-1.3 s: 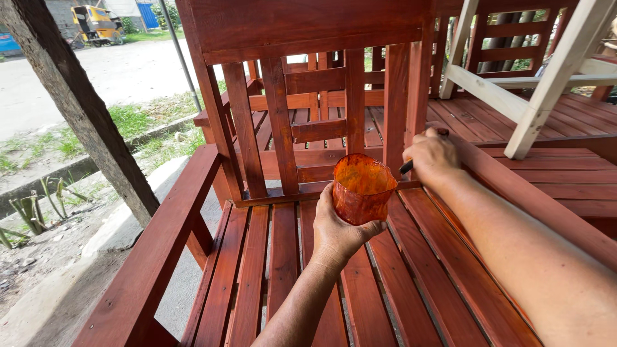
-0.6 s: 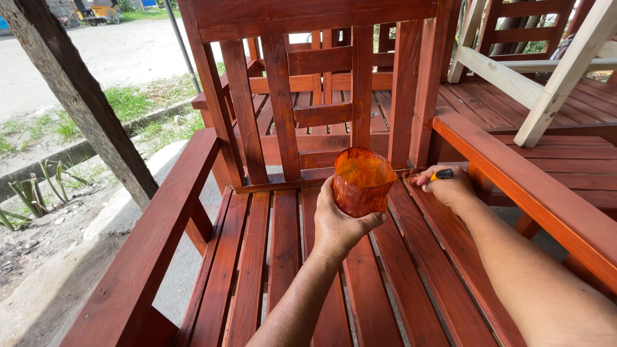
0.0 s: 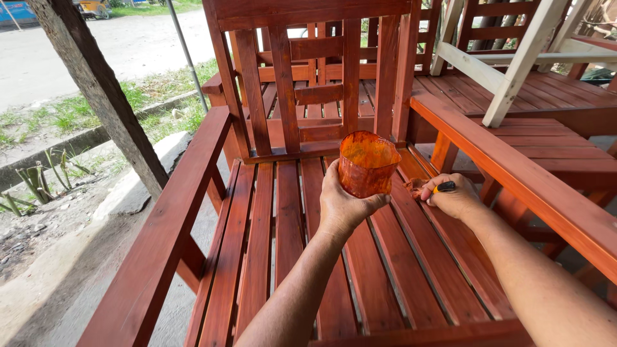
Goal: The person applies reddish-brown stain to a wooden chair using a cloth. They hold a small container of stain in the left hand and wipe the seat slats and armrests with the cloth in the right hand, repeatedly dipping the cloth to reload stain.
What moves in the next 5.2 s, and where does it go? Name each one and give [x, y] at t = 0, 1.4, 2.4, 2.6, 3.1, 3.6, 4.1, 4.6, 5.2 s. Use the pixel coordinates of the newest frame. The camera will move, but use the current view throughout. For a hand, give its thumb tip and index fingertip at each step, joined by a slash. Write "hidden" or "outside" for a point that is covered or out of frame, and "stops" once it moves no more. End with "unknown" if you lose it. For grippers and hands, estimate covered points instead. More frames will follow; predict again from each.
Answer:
orange-stained plastic container: [367, 165] [384, 189] [363, 189] [365, 188] [357, 186] [364, 187] [344, 171] [337, 147] [345, 142]
cloth-wrapped brush with yellow and black handle: [430, 189] [498, 273] [491, 260] [517, 262] [422, 271] [483, 246] [452, 197] [423, 157] [402, 135]
left hand: [390, 196]/[347, 158] [411, 230]/[358, 180] [392, 229]/[340, 180] [391, 228]/[338, 179] [382, 226]/[330, 180] [390, 223]/[340, 179] [366, 201]/[322, 167] [357, 173]/[316, 145] [364, 166]/[325, 139]
right hand: [428, 201]/[425, 198] [479, 279]/[479, 273] [491, 272]/[475, 258] [522, 277]/[500, 267] [425, 289]/[413, 277] [466, 244]/[463, 233] [441, 193]/[441, 184] [415, 154]/[418, 148] [393, 132]/[396, 127]

